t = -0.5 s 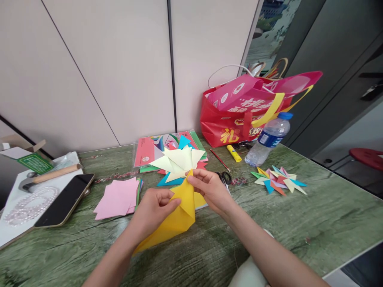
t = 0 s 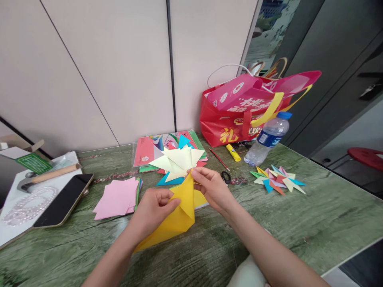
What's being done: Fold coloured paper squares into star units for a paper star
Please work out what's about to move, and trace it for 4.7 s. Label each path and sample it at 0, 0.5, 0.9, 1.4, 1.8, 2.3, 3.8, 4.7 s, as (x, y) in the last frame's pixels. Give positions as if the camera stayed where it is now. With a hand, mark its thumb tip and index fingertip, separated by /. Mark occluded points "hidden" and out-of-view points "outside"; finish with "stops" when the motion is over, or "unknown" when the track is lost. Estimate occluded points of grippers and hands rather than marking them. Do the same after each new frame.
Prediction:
yellow folded paper sheet: (175, 214) (176, 214) (176, 214) (176, 214) (179, 221) (178, 220) (169, 207) (166, 200)
left hand: (182, 200)/(176, 211) (183, 199)/(176, 211) (184, 200)/(177, 212) (184, 201)/(178, 212) (186, 201)/(174, 212) (187, 200)/(178, 211) (175, 192)/(169, 200) (168, 183)/(166, 189)
right hand: (192, 173)/(189, 173) (192, 173)/(191, 173) (194, 173)/(192, 172) (194, 172)/(193, 172) (192, 172)/(192, 177) (194, 173)/(194, 172) (181, 188)/(184, 179) (181, 187)/(181, 186)

